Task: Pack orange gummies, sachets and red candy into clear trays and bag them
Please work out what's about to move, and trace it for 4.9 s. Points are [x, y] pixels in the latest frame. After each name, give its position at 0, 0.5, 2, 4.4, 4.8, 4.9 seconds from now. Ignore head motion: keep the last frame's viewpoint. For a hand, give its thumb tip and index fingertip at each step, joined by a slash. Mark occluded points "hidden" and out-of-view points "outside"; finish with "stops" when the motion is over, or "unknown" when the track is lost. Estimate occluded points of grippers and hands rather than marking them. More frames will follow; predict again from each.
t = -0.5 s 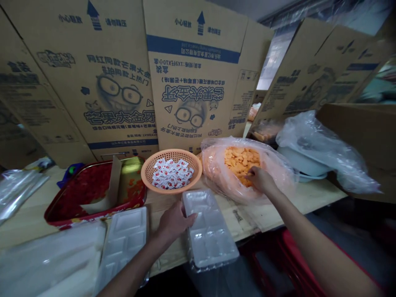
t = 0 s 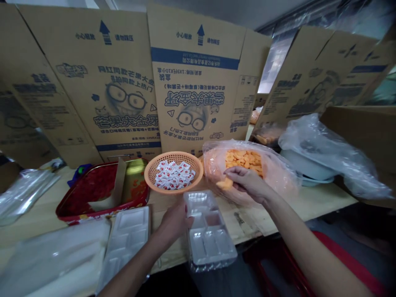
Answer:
clear compartment tray: [208, 226] [209, 226] [195, 225] [105, 251] [106, 248] [106, 246]
bunch of orange gummies: [225, 183] hidden [188, 196] [97, 224] stops
left hand: [190, 219]/[188, 215] [192, 222]/[187, 201] [188, 217]/[186, 203] [79, 268]/[86, 238] [84, 263]/[88, 234] [84, 262]/[88, 233]

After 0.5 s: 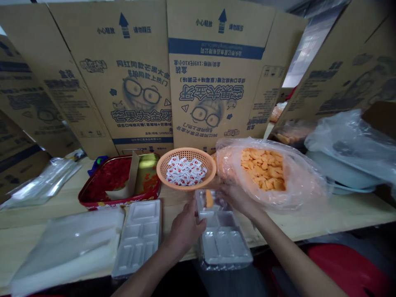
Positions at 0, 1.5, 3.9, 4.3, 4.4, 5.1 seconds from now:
clear compartment tray: [221, 226] [207, 223] [121, 238] [121, 235] [122, 233] [134, 226]
bunch of orange gummies: hidden [201, 193] [113, 212] [113, 210] [113, 209] [114, 205]
left hand: [204, 220]/[199, 199] [202, 215]/[199, 200] [98, 250]/[104, 224] [102, 247]/[106, 220] [102, 246]/[106, 220] [119, 242]/[117, 212]

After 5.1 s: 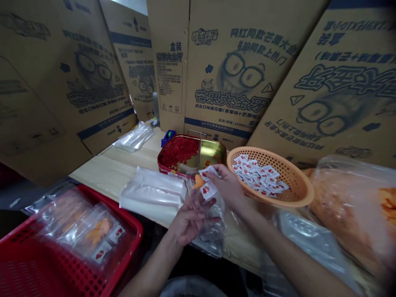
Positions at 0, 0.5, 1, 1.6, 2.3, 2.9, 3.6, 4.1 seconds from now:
clear compartment tray: [205, 206] [201, 205] [197, 197] [167, 192] [157, 184] [159, 186] [157, 187] [148, 186]
bunch of orange gummies: [200, 181] [196, 179] [192, 176] [160, 174] [150, 169] [151, 171] [150, 172] [139, 173]
white sachet with red print: [208, 191] [193, 197] [188, 194] [157, 192] [148, 183] [149, 185] [148, 185] [139, 186]
white sachet with red print: [209, 172] [215, 181] [206, 189] [174, 184] [162, 176] [164, 178] [163, 178] [152, 178]
pinch of orange-red candies: hidden hidden hidden hidden hidden [175, 183] [157, 196] [148, 201]
left hand: [204, 218]/[200, 188] [196, 217]/[194, 187] [191, 212]/[186, 184] [158, 206]/[153, 182] [153, 195]/[147, 176] [153, 198]/[147, 178] [153, 195]/[148, 177] [143, 195]/[136, 180]
right hand: [206, 173]/[207, 171] [213, 176]/[215, 181] [224, 172]/[221, 176] unknown

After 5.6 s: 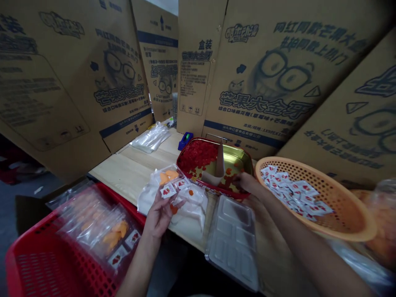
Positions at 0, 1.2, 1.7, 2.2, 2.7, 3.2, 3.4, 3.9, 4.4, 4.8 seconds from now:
clear compartment tray: [176, 191] [176, 191] [168, 191] [171, 188] [176, 192] [177, 204] [179, 206] [182, 212] [192, 225] [194, 238]
bunch of orange gummies: [168, 177] [168, 176] [160, 176] [163, 173] [168, 176] [172, 186] [173, 187] [176, 192] [186, 199] [183, 207]
white sachet with red print: [168, 191] [167, 190] [159, 192] [163, 188] [167, 191] [168, 203] [169, 204] [172, 209] [180, 219] [182, 228]
white sachet with red print: [181, 183] [182, 183] [173, 184] [175, 180] [181, 183] [183, 195] [185, 198] [188, 204] [199, 215] [202, 226]
pinch of orange-red candies: [174, 210] [175, 209] [166, 210] [168, 206] [173, 210] [173, 225] [174, 227] [174, 235] [179, 248] [180, 261]
pinch of orange-red candies: [236, 181] [192, 195] [183, 194] [186, 191] [192, 195] [195, 210] [195, 212] [198, 222] [208, 239] [210, 255]
pinch of red candies: hidden hidden hidden [202, 162] [183, 201] [185, 215] [185, 218] [187, 226] [195, 245] [195, 259]
clear plastic tray lid: [234, 239] [234, 239] [234, 239] [234, 239] [234, 239] [230, 239] [230, 239] [231, 241] [204, 233] [194, 237]
left hand: [170, 198]/[164, 182] [171, 199]/[166, 182] [160, 199]/[155, 183] [164, 195]/[158, 180] [168, 198]/[164, 182] [169, 212]/[165, 192] [170, 214]/[166, 194] [171, 221]/[168, 198] [172, 218]/[180, 206] [182, 241]/[181, 211]
right hand: [233, 179]/[232, 180] [190, 193]/[190, 192] [202, 165]/[202, 166] [200, 164]/[200, 164] [200, 190]/[197, 191] [231, 202]/[232, 198] [233, 202]/[232, 198] [235, 198]/[235, 199] [193, 182]/[195, 190] [179, 188]/[181, 184]

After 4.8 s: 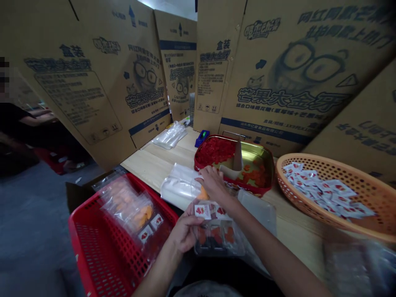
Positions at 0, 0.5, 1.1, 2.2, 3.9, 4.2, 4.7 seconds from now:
clear compartment tray: [213, 220] [233, 224] [264, 230] [277, 200] hidden [228, 206] [223, 214]
bunch of orange gummies: [203, 194] [234, 194] [269, 200] [298, 182] hidden [235, 182] [227, 188]
white sachet with red print: [202, 211] [221, 211] [251, 215] [270, 184] hidden [216, 197] [210, 207]
white sachet with red print: [222, 211] [245, 220] [278, 230] [293, 207] hidden [240, 209] [232, 214]
pinch of orange-red candies: [202, 237] [216, 236] [241, 234] [248, 194] hidden [207, 221] hidden
pinch of orange-red candies: [230, 235] [250, 249] [278, 258] [276, 225] hidden [238, 238] [234, 244]
pinch of red candies: [215, 237] [233, 243] [260, 246] [262, 209] hidden [222, 227] [218, 236]
clear plastic tray lid: [214, 219] [234, 224] [265, 229] [280, 201] hidden [234, 211] [230, 220]
clear plastic bag: [183, 188] [183, 188] [196, 194] [203, 191] [218, 255] [226, 275] [225, 268]
right hand: [198, 178]/[200, 175] [243, 207]/[241, 203] [278, 217]/[278, 213] [301, 201]/[306, 194] unknown

